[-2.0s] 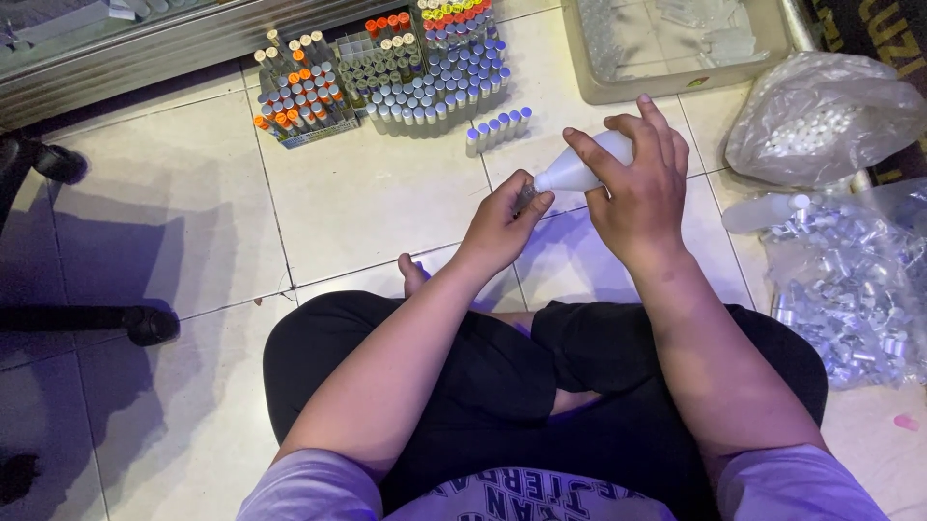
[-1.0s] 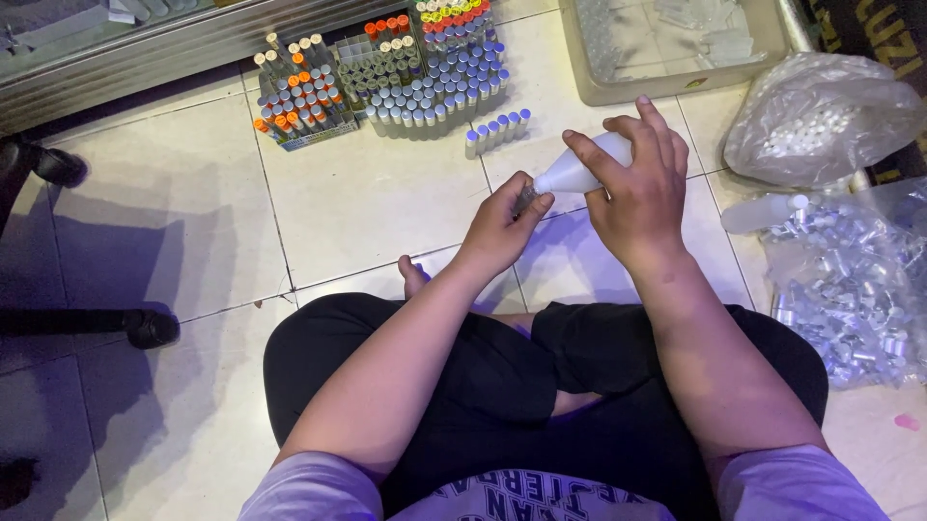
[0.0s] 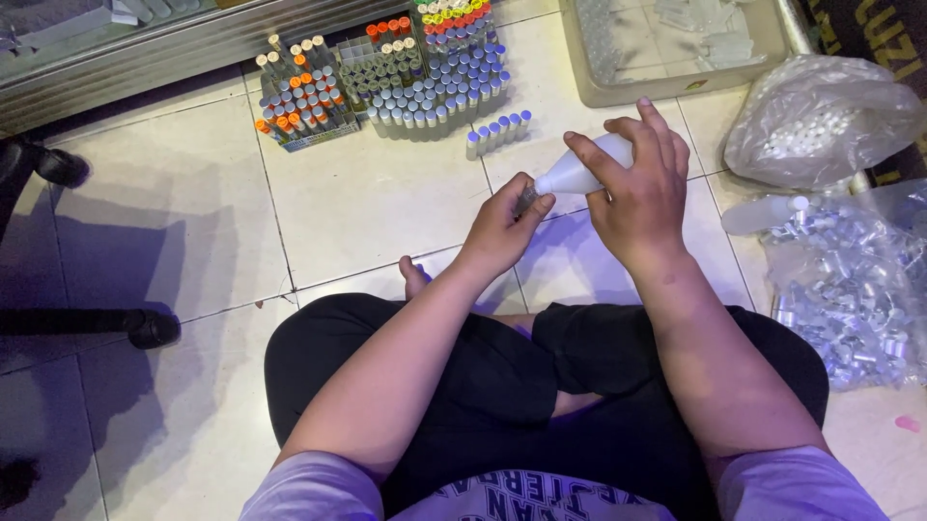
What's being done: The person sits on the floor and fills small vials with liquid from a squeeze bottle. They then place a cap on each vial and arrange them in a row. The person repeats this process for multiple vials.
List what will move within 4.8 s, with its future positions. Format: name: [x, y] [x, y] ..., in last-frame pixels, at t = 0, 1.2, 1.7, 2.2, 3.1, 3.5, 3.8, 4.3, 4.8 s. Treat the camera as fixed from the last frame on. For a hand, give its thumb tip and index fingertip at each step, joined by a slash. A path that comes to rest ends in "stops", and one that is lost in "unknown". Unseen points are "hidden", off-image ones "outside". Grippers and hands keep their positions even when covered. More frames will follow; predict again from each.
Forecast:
white plastic squeeze bottle: [584, 166] [584, 166] [584, 166] [584, 175] [593, 183] stops
small clear glass vial: [524, 201] [524, 201] [525, 200] [522, 189] [515, 196] [513, 197] [520, 204] [565, 242] [677, 239]
left hand: [550, 196]/[535, 209] [551, 196]/[535, 208] [551, 195]/[538, 206] [535, 189]/[537, 193] [538, 201]/[534, 189] [533, 205]/[530, 193] [541, 214]/[539, 200] [585, 255]/[588, 238] [696, 252]/[696, 245]
right hand: [606, 176]/[571, 138] [607, 176]/[571, 138] [603, 178]/[571, 137] [566, 200]/[576, 153] [576, 203]/[598, 167] [606, 218]/[621, 202] [624, 272]/[636, 265] [723, 306]/[712, 290] [818, 143]/[797, 134]

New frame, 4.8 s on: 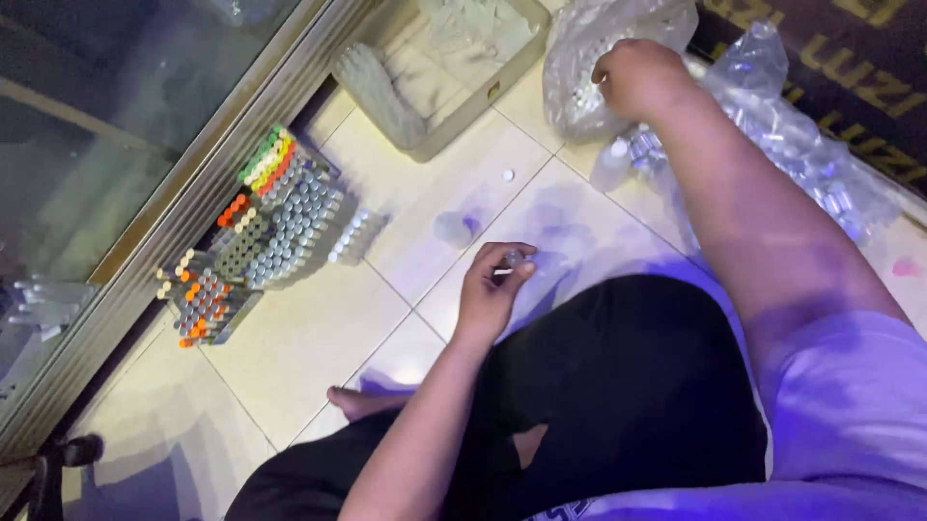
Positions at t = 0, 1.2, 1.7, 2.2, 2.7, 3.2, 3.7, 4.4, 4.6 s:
small clear glass vial: [511, 262] [514, 241] [473, 234] [387, 300] [395, 303] [414, 303] stops
white roller-ball plug: hidden hidden hidden [363, 296] [390, 289] [409, 297] [410, 293] stops
left hand: [533, 264]/[533, 256] [542, 242]/[540, 229] [496, 231]/[490, 218] [403, 296]/[404, 292] [414, 295]/[412, 295] [430, 298]/[430, 300] [433, 302]/[432, 306] [432, 297]/[432, 293] [420, 300]/[432, 297]
right hand: [610, 82]/[595, 81] [577, 98]/[579, 88] [556, 152]/[548, 138] [370, 298]/[354, 289] [392, 291]/[386, 286] [414, 293]/[421, 295] [414, 298]/[424, 296] [417, 288]/[422, 289] [422, 289]/[428, 287]

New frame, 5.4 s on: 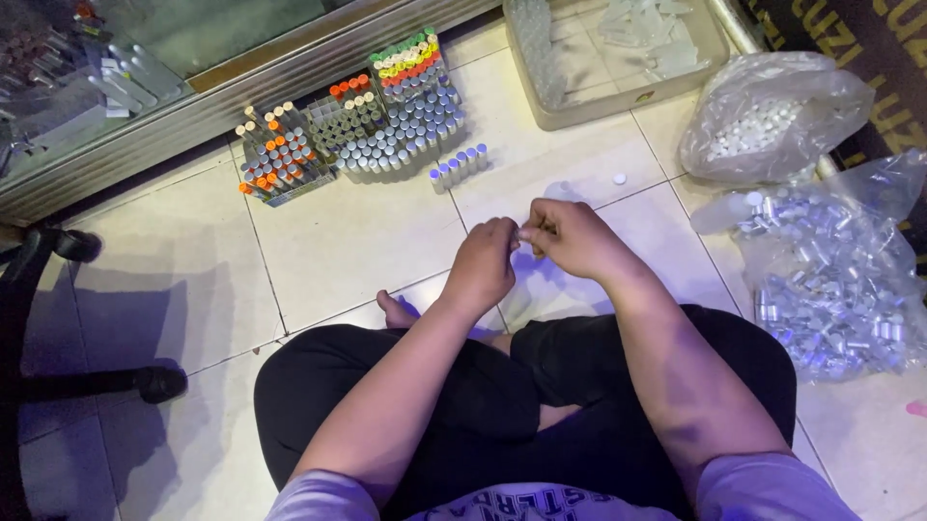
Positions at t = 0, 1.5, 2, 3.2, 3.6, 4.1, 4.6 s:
small clear glass vial: [514, 239] [499, 212] stops
white roller-ball plug: [520, 233] [504, 198] stops
left hand: [509, 247]/[515, 242] [504, 212]/[515, 212] stops
right hand: [521, 237]/[529, 243] [556, 218]/[509, 229] [568, 225]/[513, 195] [583, 214]/[536, 162] [565, 227]/[508, 196] [559, 231]/[505, 195] [563, 230]/[514, 190]

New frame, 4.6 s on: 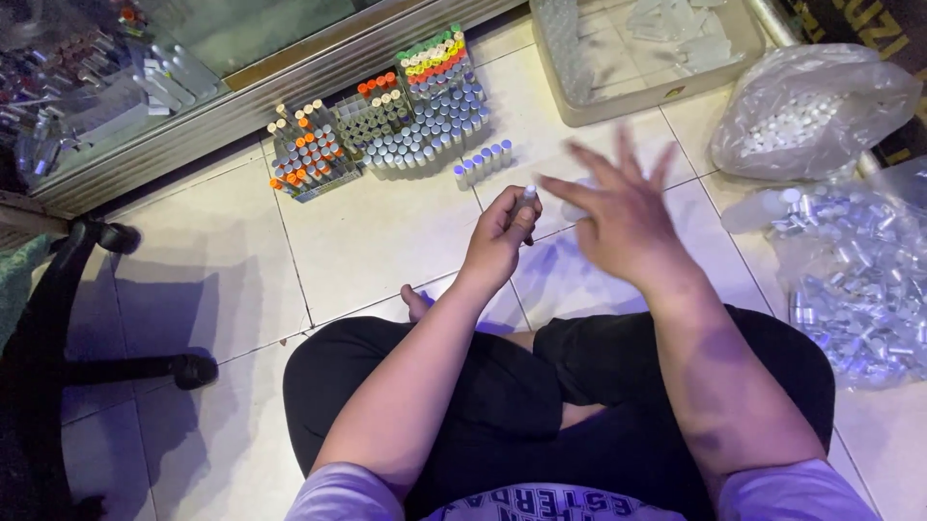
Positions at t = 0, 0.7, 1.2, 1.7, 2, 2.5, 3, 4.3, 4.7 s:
small clear glass vial: [524, 204] [525, 208] [526, 205] [525, 204] [524, 206] [521, 203] [523, 208] [589, 264] [663, 271]
white roller-ball plug: [530, 191] [531, 194] [532, 190] [531, 191] [530, 195] [527, 189] [530, 196] [598, 255] [674, 267]
left hand: [531, 207]/[539, 209] [532, 210]/[541, 212] [533, 207]/[540, 210] [533, 208]/[539, 209] [533, 207]/[540, 210] [529, 204]/[537, 207] [528, 206]/[536, 206] [602, 274]/[604, 261] [676, 289]/[671, 270]
right hand: [589, 227]/[540, 186] [609, 212]/[558, 158] [611, 214]/[567, 156] [610, 214]/[558, 167] [583, 231]/[528, 179] [594, 219]/[553, 182] [598, 220]/[569, 202] [829, 329]/[817, 327] [871, 285]/[850, 277]

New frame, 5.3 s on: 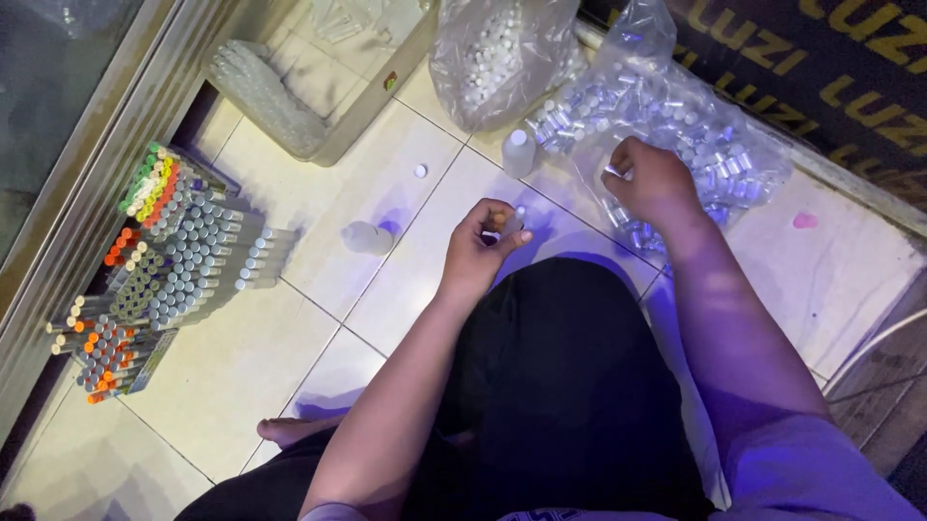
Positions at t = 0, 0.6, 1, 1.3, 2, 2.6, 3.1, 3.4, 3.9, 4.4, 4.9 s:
small clear glass vial: [510, 226] [382, 277] [255, 321] [271, 316] [281, 311] [286, 311] [286, 306] [286, 304] [293, 301] [293, 288] [301, 275]
white roller-ball plug: [520, 213] [395, 261] hidden hidden hidden hidden hidden hidden hidden hidden hidden
silver metal cap: [614, 171] [394, 256] [271, 295] [298, 287] [303, 284] [298, 291] [303, 283] [306, 278] [307, 279] [300, 272] [299, 258]
left hand: [530, 235]/[512, 219] [405, 280]/[386, 264] [285, 312]/[258, 296] [297, 309]/[272, 292] [302, 305]/[286, 291] [308, 304]/[290, 288] [307, 298]/[290, 284] [309, 297]/[290, 282] [313, 298]/[293, 285] [290, 289]/[290, 277] [313, 280]/[301, 265]
right hand: [608, 181]/[616, 167] [405, 262]/[389, 243] [280, 304]/[275, 284] [280, 265]/[318, 295] [303, 276]/[312, 280] [297, 290]/[299, 280] [301, 291]/[302, 282] [308, 291]/[301, 280] [302, 291]/[300, 284] [306, 290]/[291, 273] [297, 270]/[281, 262]

